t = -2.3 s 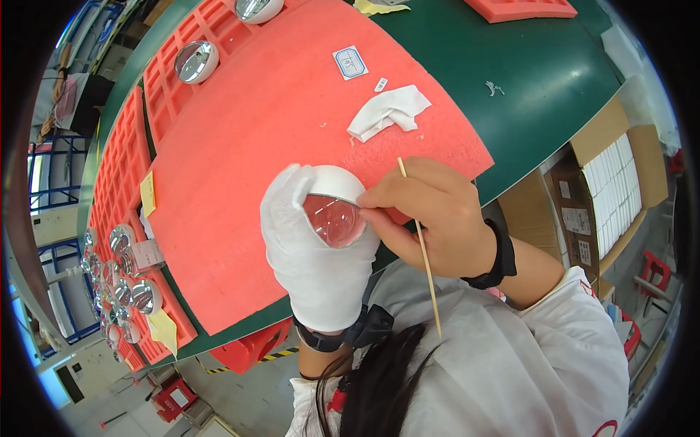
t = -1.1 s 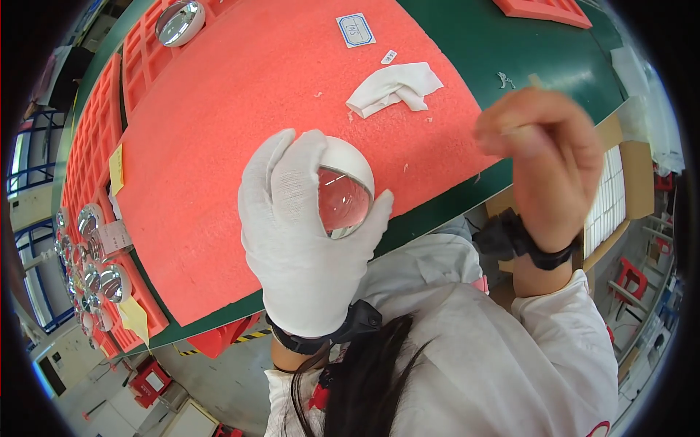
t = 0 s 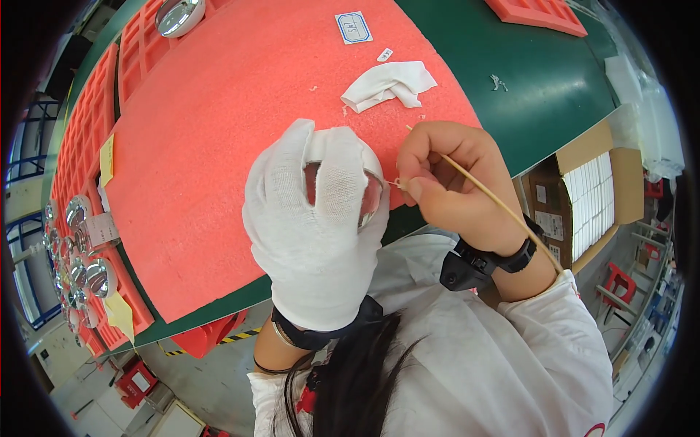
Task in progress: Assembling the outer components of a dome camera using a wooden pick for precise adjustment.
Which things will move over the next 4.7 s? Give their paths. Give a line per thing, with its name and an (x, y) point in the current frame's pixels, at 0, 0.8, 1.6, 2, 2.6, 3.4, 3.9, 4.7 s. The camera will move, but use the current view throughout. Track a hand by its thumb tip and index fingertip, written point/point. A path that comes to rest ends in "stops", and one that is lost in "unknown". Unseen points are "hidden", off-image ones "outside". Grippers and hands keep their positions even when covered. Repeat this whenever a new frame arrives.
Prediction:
white spherical dome camera: (352, 184) (351, 183) (354, 181) (360, 182) (324, 179) (274, 193) (273, 197) hidden
thin wooden pick: (492, 197) (434, 227) (481, 108) (434, 230) (587, 180) (517, 122) (507, 116) (519, 114)
left hand: (356, 187)/(343, 133) (357, 183)/(330, 130) (366, 181)/(333, 134) (363, 182)/(350, 134) (360, 184)/(300, 132) (302, 203)/(233, 153) (303, 210)/(230, 155) unknown
right hand: (415, 190)/(416, 181) (396, 183)/(391, 176) (443, 158)/(431, 138) (395, 181)/(393, 170) (514, 92)/(505, 110) (509, 79)/(513, 83) (505, 83)/(502, 78) (517, 85)/(515, 80)

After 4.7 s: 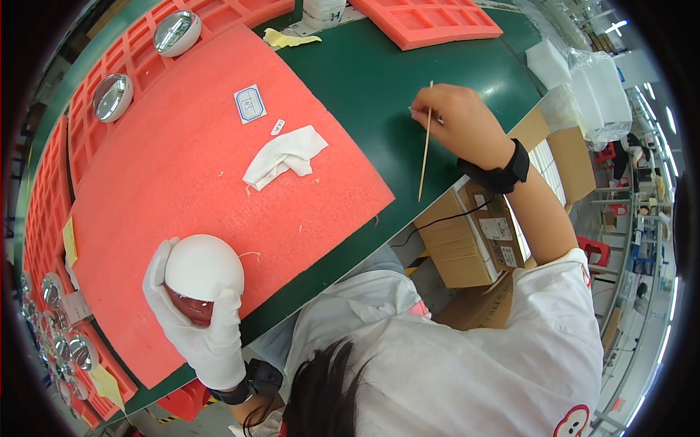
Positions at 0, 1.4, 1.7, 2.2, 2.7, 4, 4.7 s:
white spherical dome camera: hidden (191, 282) (224, 296) (229, 322) (228, 310) (220, 316) (203, 301)
thin wooden pick: (427, 141) (367, 226) (281, 300) (289, 315) (277, 314) (288, 296) (281, 330)
right hand: (420, 113)/(418, 108) (335, 277)/(324, 216) (268, 359)/(198, 257) (270, 360)/(205, 293) (249, 346)/(200, 288) (262, 352)/(225, 268) (251, 335)/(227, 319)

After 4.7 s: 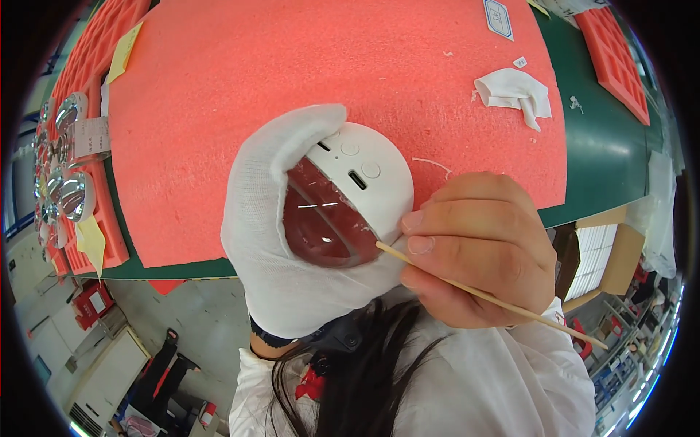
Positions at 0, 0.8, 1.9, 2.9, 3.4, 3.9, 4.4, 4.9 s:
white spherical dome camera: (348, 197) (350, 193) (335, 178) (317, 158) (310, 148) (316, 145) (313, 137) (309, 138)
thin wooden pick: (492, 298) (455, 293) (464, 281) (429, 279) (482, 225) (464, 257) (443, 244) (454, 230)
left hand: (403, 222)/(321, 116) (409, 223)/(320, 120) (389, 195)/(305, 104) (358, 177)/(290, 88) (367, 161)/(281, 88) (354, 158)/(283, 90) (369, 159)/(285, 86) (363, 155)/(282, 83)
right hand: (398, 276)/(413, 251) (392, 273)/(418, 244) (395, 255)/(409, 224) (357, 215)/(366, 199) (371, 187)/(379, 174) (366, 187)/(369, 186) (350, 167)/(357, 161) (351, 186)/(353, 176)

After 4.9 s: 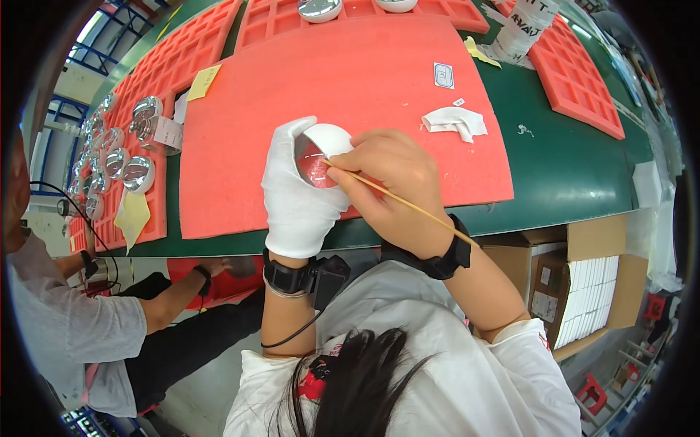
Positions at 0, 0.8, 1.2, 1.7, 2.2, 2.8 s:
white spherical dome camera: (324, 155) (336, 163) (393, 179) (295, 158) (127, 233) (109, 239)
thin wooden pick: (402, 201) (509, 58) (468, 33) (461, 51) (460, 48) (487, 58)
left hand: (354, 169)/(312, 123) (364, 181)/(330, 133) (402, 190)/(387, 141) (327, 184)/(282, 136) (119, 227)/(120, 221) (108, 231)/(103, 246)
right hand: (341, 171)/(341, 164) (458, 77)/(450, 90) (469, 52)/(466, 55) (465, 66)/(474, 78) (474, 61)/(473, 74) (494, 74)/(496, 87)

